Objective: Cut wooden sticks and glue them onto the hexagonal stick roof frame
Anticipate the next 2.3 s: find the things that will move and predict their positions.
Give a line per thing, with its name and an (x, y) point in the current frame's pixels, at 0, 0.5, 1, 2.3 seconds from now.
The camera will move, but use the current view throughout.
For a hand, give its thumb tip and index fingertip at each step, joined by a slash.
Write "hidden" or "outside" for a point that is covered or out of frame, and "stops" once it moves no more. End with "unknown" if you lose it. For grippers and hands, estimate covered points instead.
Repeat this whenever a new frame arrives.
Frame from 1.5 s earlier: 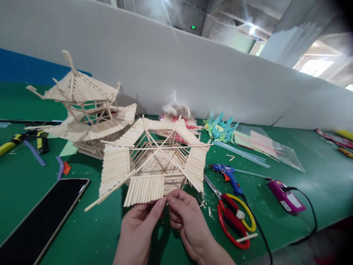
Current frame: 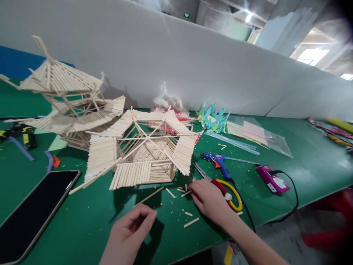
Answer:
short wooden stick: (186, 194) (182, 199) (169, 213) (152, 178)
left hand: (159, 212)/(155, 221) (166, 211)/(164, 223) (169, 202)/(164, 220) unknown
right hand: (195, 194)/(189, 191) (185, 203)/(182, 207) (168, 217)/(170, 222) (153, 178)/(157, 187)

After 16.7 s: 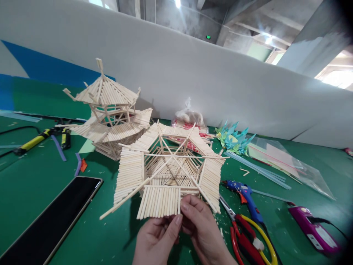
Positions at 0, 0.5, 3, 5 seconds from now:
right hand: (182, 203)/(183, 214) (181, 206)/(182, 214) (179, 203)/(181, 209) (240, 260)/outside

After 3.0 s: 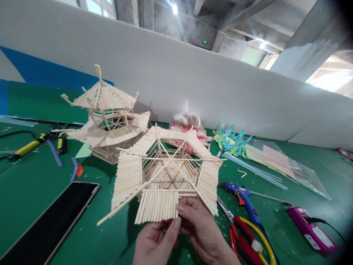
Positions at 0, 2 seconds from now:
right hand: (177, 207)/(180, 212) (238, 263)/outside

